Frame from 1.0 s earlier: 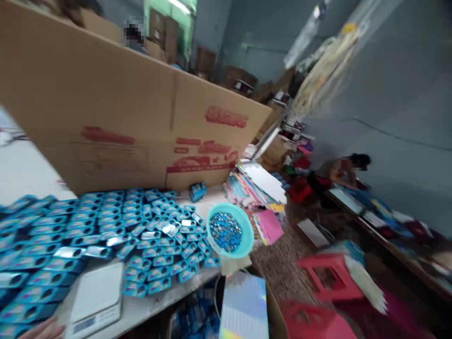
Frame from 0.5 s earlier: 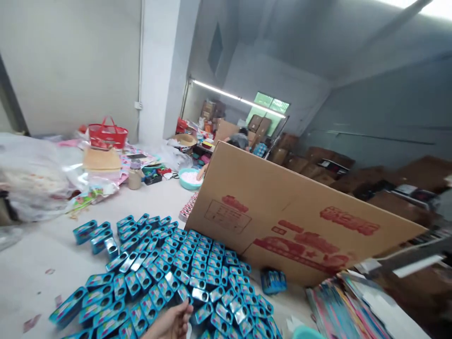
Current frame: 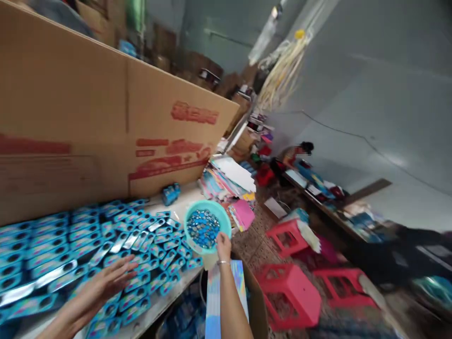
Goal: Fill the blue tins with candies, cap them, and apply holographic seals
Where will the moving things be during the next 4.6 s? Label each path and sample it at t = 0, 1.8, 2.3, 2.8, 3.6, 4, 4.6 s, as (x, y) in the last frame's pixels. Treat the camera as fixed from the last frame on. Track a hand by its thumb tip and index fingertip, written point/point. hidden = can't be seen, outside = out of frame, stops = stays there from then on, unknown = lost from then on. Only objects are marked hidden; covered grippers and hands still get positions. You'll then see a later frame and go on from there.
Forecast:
handful of round blue caps: hidden hidden hidden (178, 231) (126, 280) (122, 284) hidden
handful of round blue caps: hidden hidden hidden (225, 232) (145, 269) (169, 257) hidden

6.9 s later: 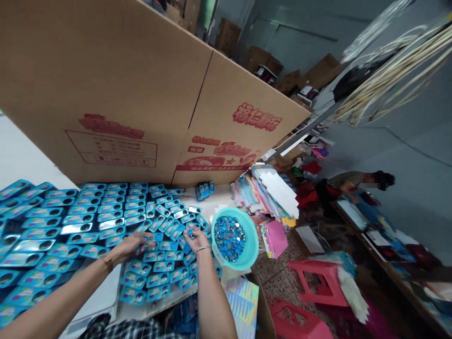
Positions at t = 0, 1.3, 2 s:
handful of round blue caps: (145, 245) hidden (135, 231)
left hand: (150, 240)/(152, 239) (158, 242)/(154, 241) (138, 228)/(142, 220)
right hand: (190, 230)/(191, 229) (173, 224)/(179, 220) unknown

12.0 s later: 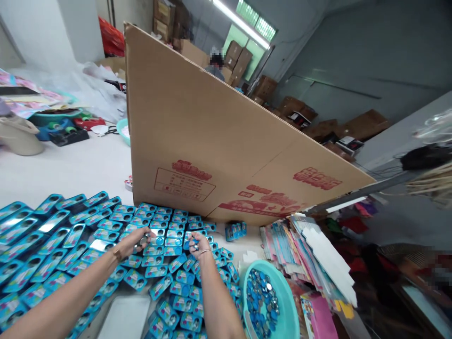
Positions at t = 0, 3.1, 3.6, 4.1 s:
left hand: (153, 230)/(154, 237) (170, 216)/(167, 215) (146, 234)/(152, 227) (160, 227)/(161, 229)
right hand: (191, 237)/(192, 234) (191, 215)/(188, 221) (184, 224)/(185, 224) unknown

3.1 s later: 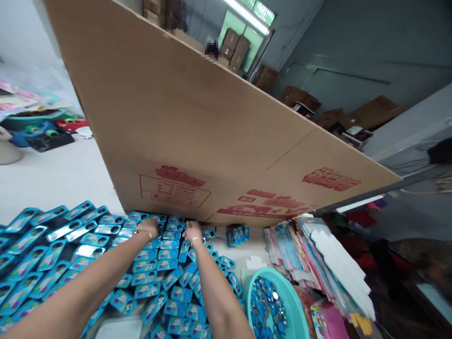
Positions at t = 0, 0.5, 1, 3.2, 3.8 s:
handful of round blue caps: hidden (128, 260) (137, 256) hidden hidden
left hand: (163, 224)/(160, 224) (133, 250)/(141, 241) (148, 241)/(150, 243) (163, 224)/(156, 221) (158, 225)/(149, 228)
right hand: (186, 222)/(183, 229) (180, 232)/(180, 232) unknown

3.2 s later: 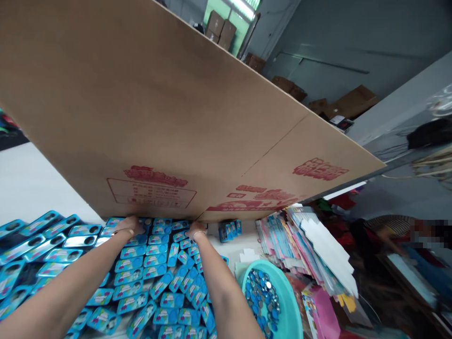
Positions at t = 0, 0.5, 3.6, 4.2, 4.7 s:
handful of round blue caps: hidden hidden hidden (267, 296) outside
handful of round blue caps: hidden hidden hidden (288, 318) outside
left hand: (148, 228)/(140, 226) (141, 230)/(131, 235) (264, 299)/(260, 289) (273, 285)/(276, 295) outside
right hand: (188, 236)/(189, 234) (180, 231)/(181, 229) (258, 300)/(260, 295) (302, 312)/(288, 314) (284, 326)/(274, 331)

